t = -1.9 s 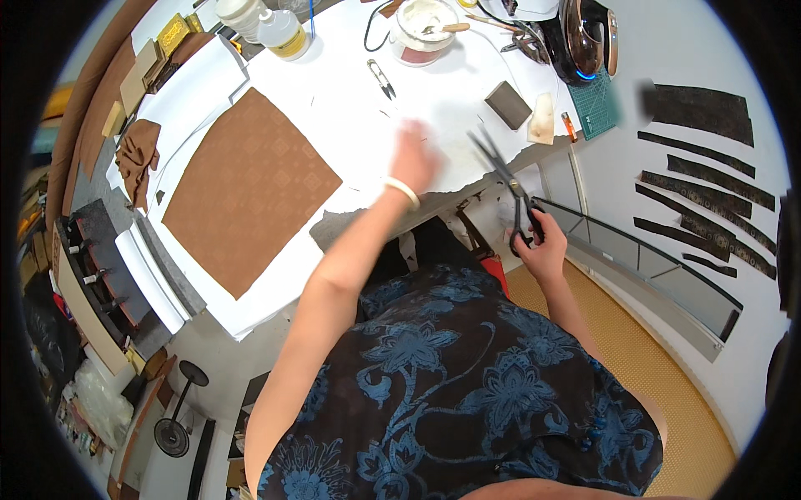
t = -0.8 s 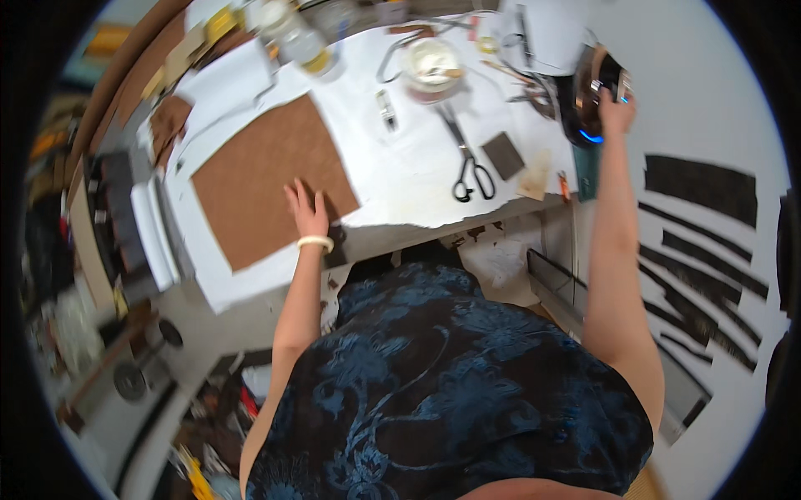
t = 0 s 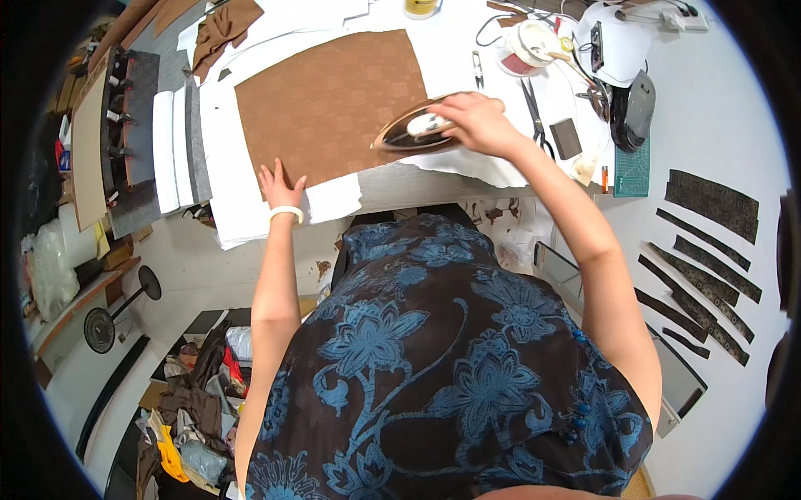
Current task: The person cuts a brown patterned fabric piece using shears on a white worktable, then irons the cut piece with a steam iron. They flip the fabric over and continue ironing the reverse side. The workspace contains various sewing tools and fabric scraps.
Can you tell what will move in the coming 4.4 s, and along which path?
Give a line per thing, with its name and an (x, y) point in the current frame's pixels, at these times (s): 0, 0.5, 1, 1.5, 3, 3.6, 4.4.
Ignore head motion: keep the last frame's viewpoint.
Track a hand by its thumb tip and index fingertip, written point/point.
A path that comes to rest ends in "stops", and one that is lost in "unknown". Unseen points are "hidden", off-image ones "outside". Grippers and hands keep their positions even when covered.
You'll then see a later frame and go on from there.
brown and copper cordless steam iron: (432, 127) (398, 137) (404, 145) (395, 135) (381, 64) (373, 80) (338, 110)
left hand: (304, 180)/(275, 159) (308, 179)/(278, 158) (315, 177)/(288, 154) (339, 153)/(337, 128) unknown
right hand: (451, 129)/(435, 106) (411, 144)/(396, 125) (408, 160)/(402, 138) (399, 152)/(392, 130) (381, 68)/(379, 48) (374, 75)/(379, 51) (334, 101)/(354, 74)

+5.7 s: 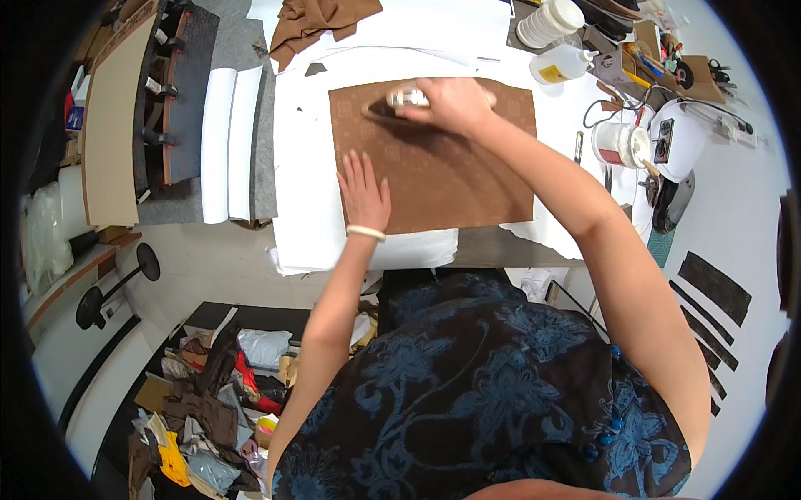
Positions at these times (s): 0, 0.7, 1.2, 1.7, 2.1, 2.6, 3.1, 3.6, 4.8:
brown and copper cordless steam iron: (423, 106) (377, 110) (427, 125) (432, 133) (412, 131) (394, 176) (380, 217) (364, 215) (359, 213)
left hand: (384, 180)/(362, 155) (375, 219)/(354, 195) (371, 222)/(355, 195) (365, 224)/(354, 196) (360, 225)/(354, 200) (329, 228)/(325, 214) (317, 229)/(314, 216) (312, 234)/(310, 223) (333, 232)/(330, 221)
right hand: (404, 119)/(429, 97) (364, 107)/(393, 93) (424, 123)/(440, 103) (429, 129)/(445, 111) (411, 134)/(419, 113) (385, 184)/(401, 161) (367, 236)/(386, 215) (351, 220)/(372, 204) (346, 216)/(368, 203)

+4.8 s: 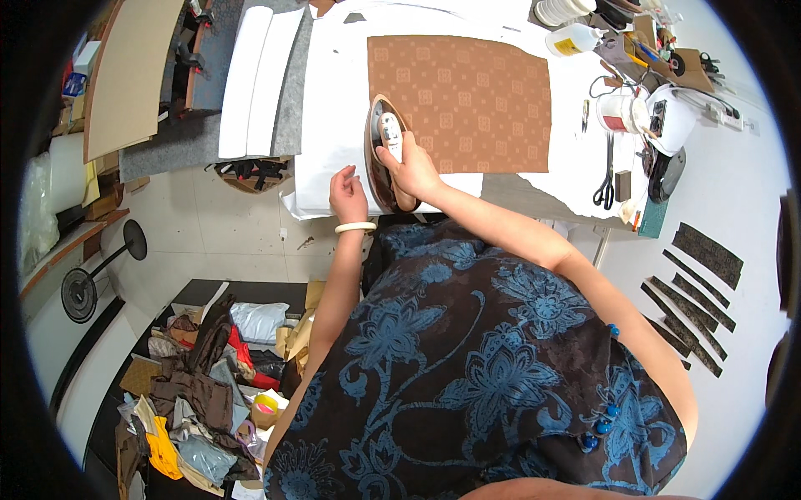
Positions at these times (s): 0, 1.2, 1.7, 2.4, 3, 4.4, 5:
brown and copper cordless steam iron: (390, 150) (388, 74) (399, 73) (425, 74) (425, 74) (469, 78) (470, 76)
right hand: (379, 150)/(398, 142) (374, 51)/(398, 52) (384, 50)/(406, 49) (413, 53)/(437, 52) (414, 70)/(440, 47) (466, 75)/(493, 51) (462, 89)/(481, 58)

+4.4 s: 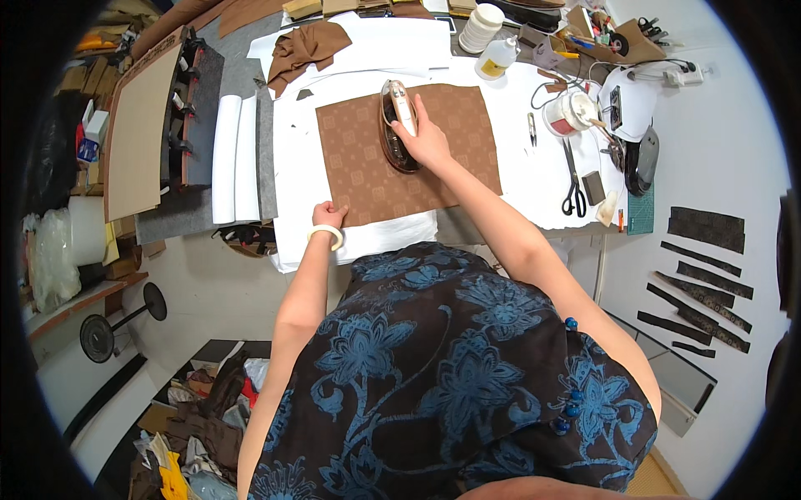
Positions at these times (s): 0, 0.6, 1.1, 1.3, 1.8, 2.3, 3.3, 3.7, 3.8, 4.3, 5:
brown and copper cordless steam iron: (402, 125) (403, 123) (416, 122) (428, 120) (432, 120) (434, 121) (458, 120) (461, 119) (462, 119) (463, 119) (491, 122)
right hand: (396, 124)/(419, 94) (398, 137)/(409, 104) (418, 134)/(426, 102) (430, 132)/(439, 100) (433, 130)/(444, 98) (434, 130)/(446, 99) (461, 130)/(474, 100) (465, 130)/(479, 99) (465, 129)/(480, 99) (466, 130)/(479, 101) (497, 132)/(510, 105)

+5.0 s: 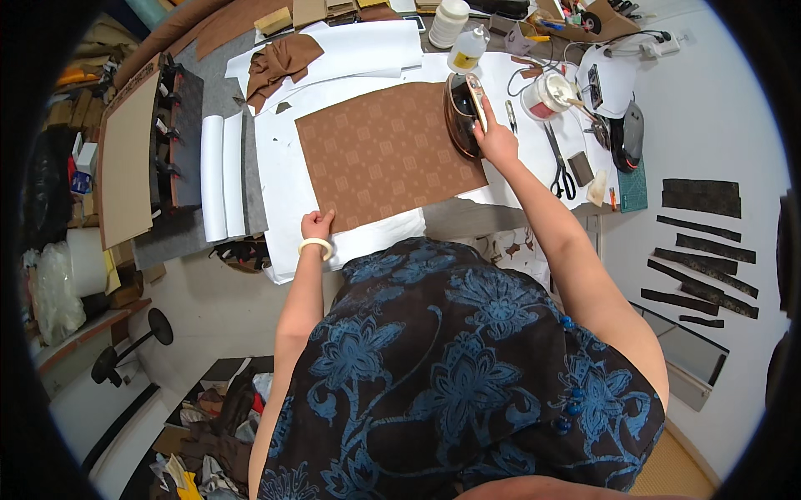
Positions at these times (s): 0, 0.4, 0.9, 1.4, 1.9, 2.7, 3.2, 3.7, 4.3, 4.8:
brown and copper cordless steam iron: (468, 115) (472, 115) (467, 113) (454, 141) (453, 143) (458, 165) (464, 180) (466, 179) (420, 190) (393, 200)
right hand: (475, 124)/(486, 95) (483, 126)/(490, 98) (472, 104)/(472, 89) (461, 139)/(452, 121) (460, 138)/(454, 121) (464, 167)/(458, 150) (471, 190)/(465, 172) (476, 186)/(475, 164) (425, 196)/(429, 176) (396, 206)/(399, 185)

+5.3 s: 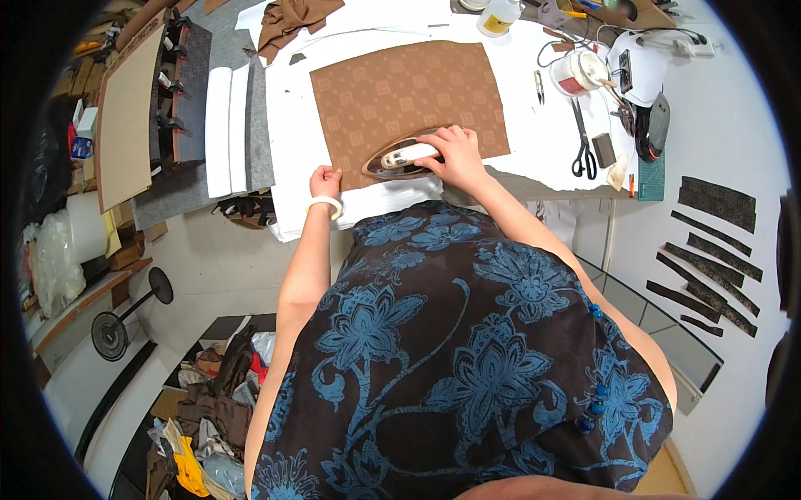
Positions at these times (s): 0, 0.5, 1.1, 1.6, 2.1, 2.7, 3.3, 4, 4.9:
brown and copper cordless steam iron: (413, 156) (411, 121) (410, 115) (405, 109) (396, 82) (377, 80) (362, 97) (370, 144) (395, 162)
left hand: (341, 170)/(337, 171) (342, 171)/(338, 171) (341, 168)/(338, 171) (342, 168)/(338, 173) (341, 168)/(339, 175) (341, 166)/(339, 172) (330, 169)/(338, 173) (325, 187)/(332, 190) (331, 180)/(333, 182)
right hand: (418, 163)/(421, 141) (417, 119)/(422, 102) (415, 111)/(420, 94) (411, 105)/(416, 89) (400, 76)/(407, 60) (371, 75)/(384, 61) (356, 93)/(366, 75) (373, 145)/(374, 124) (392, 164)/(408, 144)

